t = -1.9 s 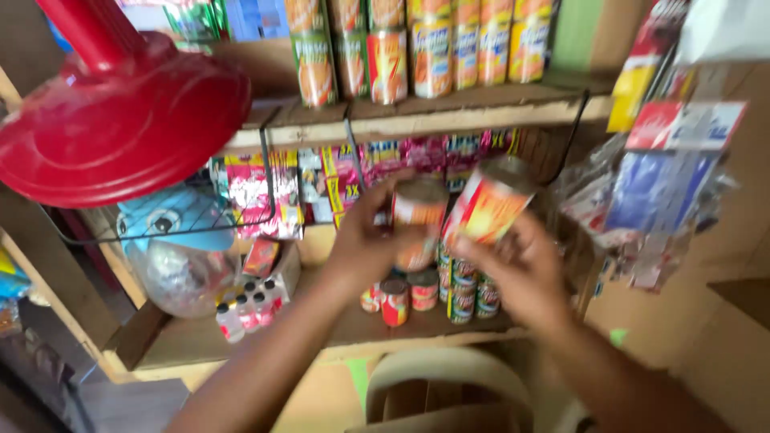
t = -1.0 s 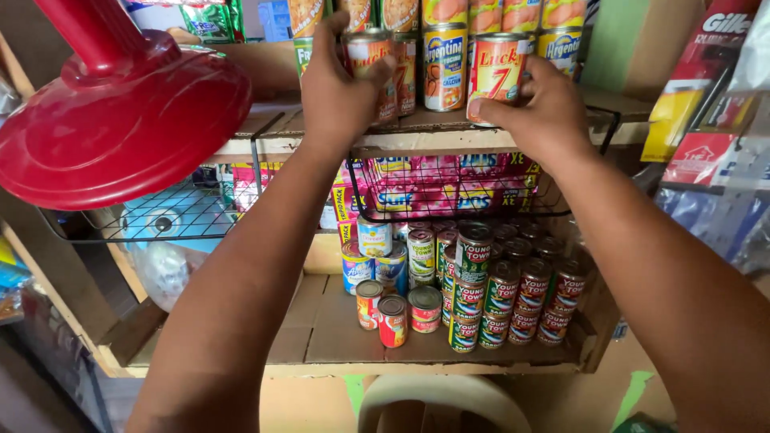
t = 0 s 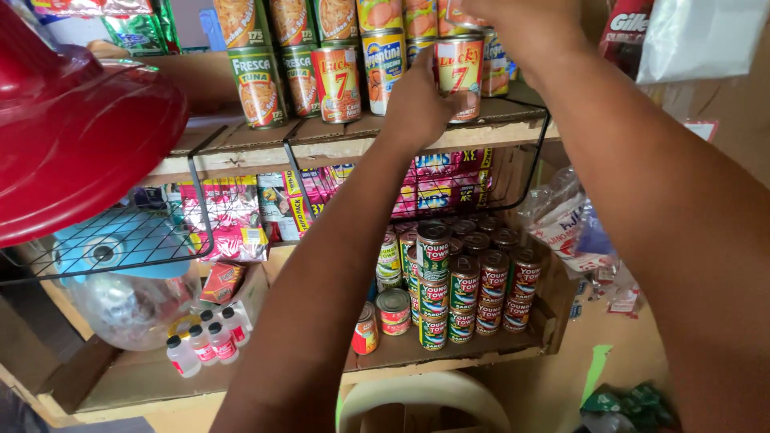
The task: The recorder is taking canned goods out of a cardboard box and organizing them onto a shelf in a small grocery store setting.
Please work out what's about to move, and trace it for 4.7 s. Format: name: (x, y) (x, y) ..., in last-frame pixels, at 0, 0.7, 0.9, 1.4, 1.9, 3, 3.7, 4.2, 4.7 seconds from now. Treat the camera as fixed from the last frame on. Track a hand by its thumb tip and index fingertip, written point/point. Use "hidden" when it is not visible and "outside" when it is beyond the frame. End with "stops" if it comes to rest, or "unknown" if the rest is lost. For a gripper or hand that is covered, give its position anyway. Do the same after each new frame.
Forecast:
Lucky 7 can: (460, 79) (457, 80) (458, 82) (450, 88) (451, 91) (295, 89) (302, 91) (302, 87) hidden
Lucky 7 can: (460, 14) (456, 25) (457, 28) (458, 26) (464, 34) (301, 33) (306, 38) (306, 38) hidden
Lucky 7 can: (337, 84) (337, 84) (337, 84) (378, 78) (336, 79) (236, 80) (243, 82) (244, 78) (277, 213)
left hand: (475, 100)/(445, 51) (477, 98)/(439, 53) (475, 97)/(440, 53) (389, 59)/(369, 34) (350, 97)/(298, 48) (272, 93)/(201, 47) (279, 102)/(209, 45) (279, 98)/(210, 42) (258, 119)/(235, 115)
right hand: (467, 8)/(477, 8) (444, 22)/(450, 26) (445, 32)/(455, 29) (440, 40)/(449, 15) (444, 40)/(456, 17) (275, 42)/(291, 28) (282, 45)/(302, 37) (294, 50)/(299, 35) unknown

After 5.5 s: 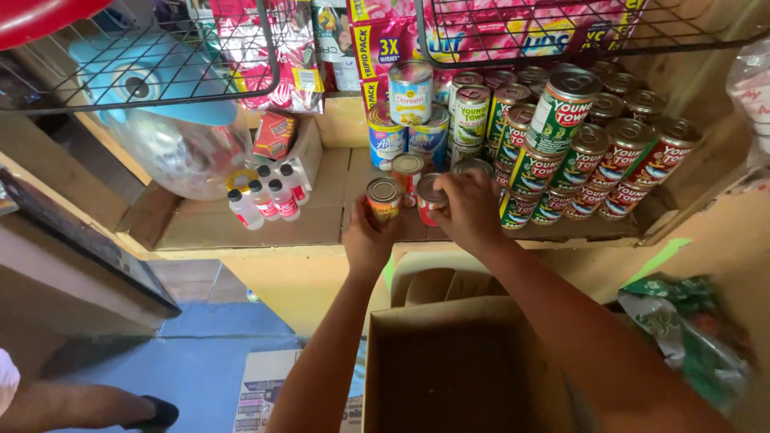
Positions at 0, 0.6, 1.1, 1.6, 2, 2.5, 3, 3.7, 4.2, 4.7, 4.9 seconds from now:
Lucky 7 can: (384, 201) (375, 205) (380, 210) (409, 215) (495, 234) outside outside outside outside hidden hidden
red and yellow Lucky 7 can: (431, 200) (434, 237) (451, 224) (479, 202) (551, 180) hidden outside outside outside hidden hidden
left hand: (399, 216)/(368, 192) (401, 240)/(384, 221) (394, 209)/(379, 187) (416, 239)/(392, 208) (497, 253)/(478, 193) outside outside outside outside outside (429, 156)/(420, 140)
right hand: (433, 214)/(438, 186) (428, 261)/(466, 231) (432, 250)/(447, 223) (447, 226)/(466, 205) (503, 211)/(527, 178) unknown

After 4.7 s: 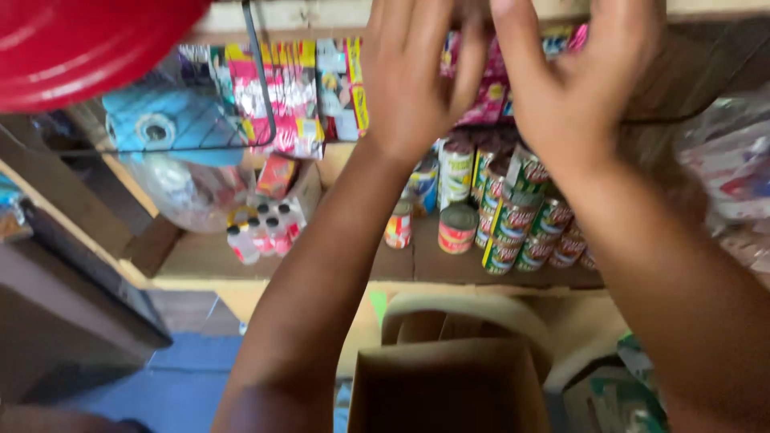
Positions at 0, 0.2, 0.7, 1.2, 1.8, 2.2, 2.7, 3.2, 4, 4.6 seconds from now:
orange Lucky 7 can: (398, 225) (404, 229) (411, 235) (419, 255) (434, 224) outside outside outside hidden hidden
stack of three green Young's Town cans: (515, 214) (515, 214) (515, 214) (515, 214) (515, 214) (515, 214) (515, 214) (515, 214) (510, 187) (531, 255)
left hand: (468, 27)/(458, 8) (388, 188)/(378, 175) (417, 245)/(393, 228) (426, 265)/(406, 259) (430, 256)/(405, 235) (458, 51)/outside outside outside (514, 241)/(469, 204) (514, 308)/(480, 261)

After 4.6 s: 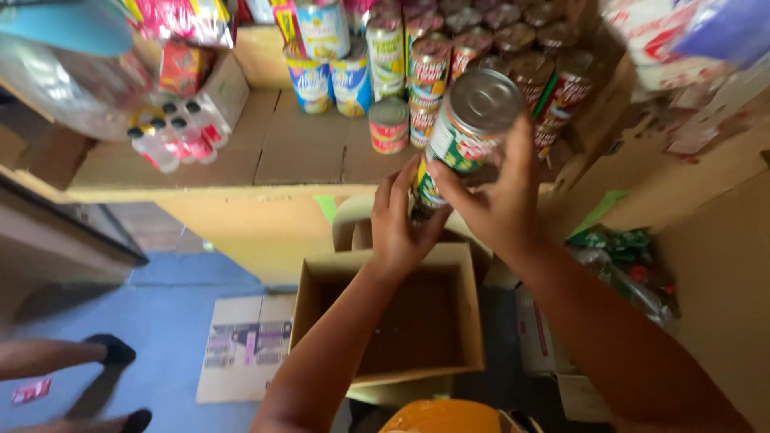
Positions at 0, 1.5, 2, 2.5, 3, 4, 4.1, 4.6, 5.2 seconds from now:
stack of three green Young's Town cans: (457, 144) (399, 315) (399, 317) (398, 319) (398, 319) (398, 319) (398, 319) (398, 319) hidden
stack of two green Young's Town cans: (486, 106) (486, 106) (486, 106) (486, 106) (490, 99) (408, 346) (404, 349) hidden hidden
left hand: (449, 206)/(414, 157) (397, 310)/(379, 293) (394, 307)/(395, 304) (469, 159)/(449, 123) (479, 123)/(453, 99) (394, 356)/(387, 346) (393, 361)/(390, 359) (414, 338)/(414, 337) (518, 131)/(488, 95)
right hand: (433, 166)/(492, 103) (413, 347)/(418, 312) (413, 325)/(409, 318) (490, 177)/(513, 151) (474, 113)/(509, 54) (428, 354)/(423, 338) (425, 368)/(421, 349) (421, 340)/(419, 336) (527, 132)/(585, 91)

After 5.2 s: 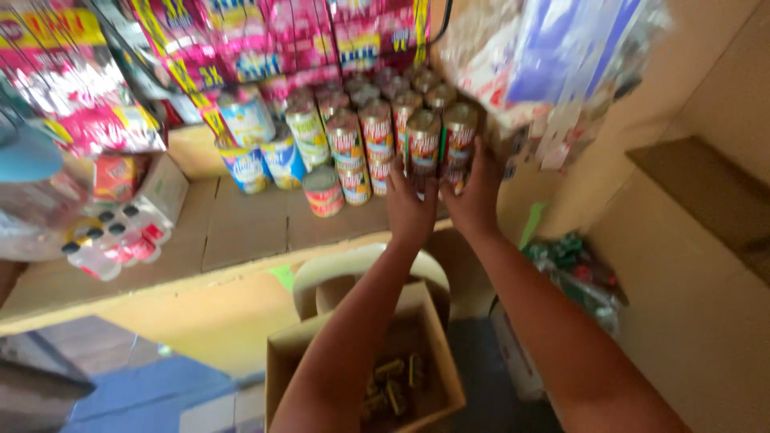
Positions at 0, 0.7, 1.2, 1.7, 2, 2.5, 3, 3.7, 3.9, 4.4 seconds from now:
short pink-red can: (324, 192) (324, 192) (324, 192) (324, 192) (324, 192) (324, 192) (324, 192) (314, 179) (313, 180) (314, 189)
stack of two red Young's Town cans: (422, 150) (416, 169) (401, 218) (357, 376) (340, 426) outside hidden hidden hidden hidden
stack of two red Young's Town cans: (457, 147) (450, 159) (434, 205) (377, 362) (362, 384) (369, 422) hidden hidden hidden hidden
stack of two red Young's Town cans: (349, 156) (349, 156) (349, 156) (349, 156) (349, 156) (349, 156) (349, 156) (335, 150) (332, 152) (331, 165)
left hand: (433, 181)/(398, 155) (432, 190)/(405, 174) (418, 246)/(390, 215) (367, 405)/(355, 371) (350, 421)/(348, 432) (362, 429)/outside (345, 327)/(345, 325) (361, 183)/(328, 163) (358, 185)/(327, 165) (351, 193)/(330, 176)
right hand: (443, 180)/(479, 137) (431, 185)/(454, 147) (431, 241)/(449, 187) (386, 399)/(389, 361) (382, 414)/(383, 382) (390, 427)/(385, 417) (366, 356)/(365, 350) (331, 161)/(339, 106) (330, 161)/(337, 120) (324, 179)/(338, 136)

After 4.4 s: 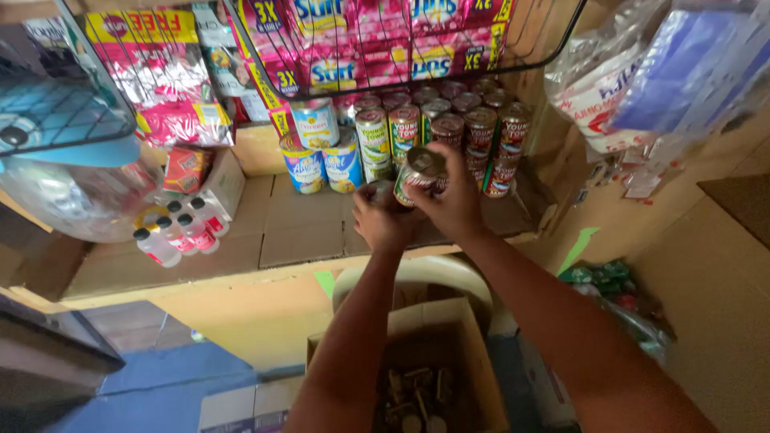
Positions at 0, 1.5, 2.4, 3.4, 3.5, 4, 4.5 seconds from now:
short pink-red can: (379, 198) outside hidden hidden hidden hidden hidden
stack of two red Young's Town cans: (419, 178) outside outside stops
stack of two red Young's Town cans: (478, 144) hidden hidden (470, 138) (469, 143) (476, 148) (485, 190)
stack of two red Young's Town cans: (508, 149) hidden hidden (516, 133) (512, 133) (512, 144) (530, 188)
left hand: (417, 206)/(396, 187) outside (378, 416)/(371, 414) (476, 171)/(431, 147) (473, 177)/(433, 156) (477, 176)/(443, 153) (479, 221)/(450, 190)
right hand: (405, 191)/(426, 149) outside (398, 411)/(396, 398) (485, 153)/(525, 116) (481, 156)/(522, 113) (485, 168)/(517, 136) (496, 217)/(533, 185)

